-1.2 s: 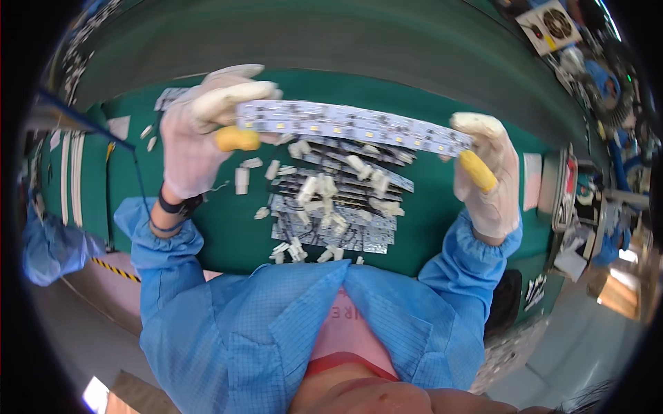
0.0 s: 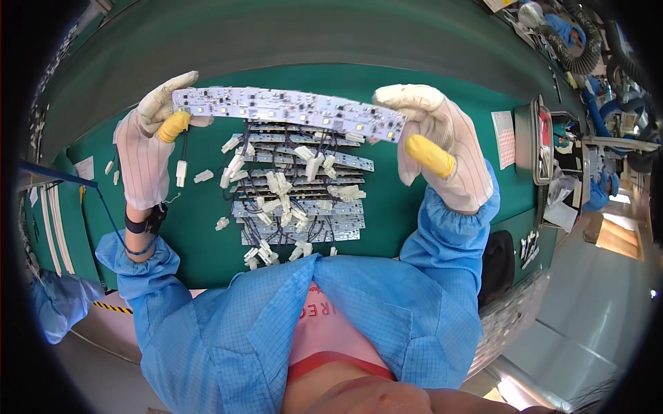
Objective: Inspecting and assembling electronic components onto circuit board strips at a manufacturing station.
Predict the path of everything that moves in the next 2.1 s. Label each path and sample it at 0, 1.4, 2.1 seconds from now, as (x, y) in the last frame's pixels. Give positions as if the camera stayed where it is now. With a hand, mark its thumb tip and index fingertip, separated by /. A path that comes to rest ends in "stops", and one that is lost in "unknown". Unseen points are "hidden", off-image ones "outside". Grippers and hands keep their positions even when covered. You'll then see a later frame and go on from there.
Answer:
long white LED circuit board strip with wired connectors: (292, 108) (258, 102) (314, 53)
left hand: (189, 108)/(188, 78) (173, 94)/(190, 83) (152, 101)/(227, 80)
right hand: (411, 141)/(383, 94) (358, 131)/(351, 84) (382, 101)/(371, 88)

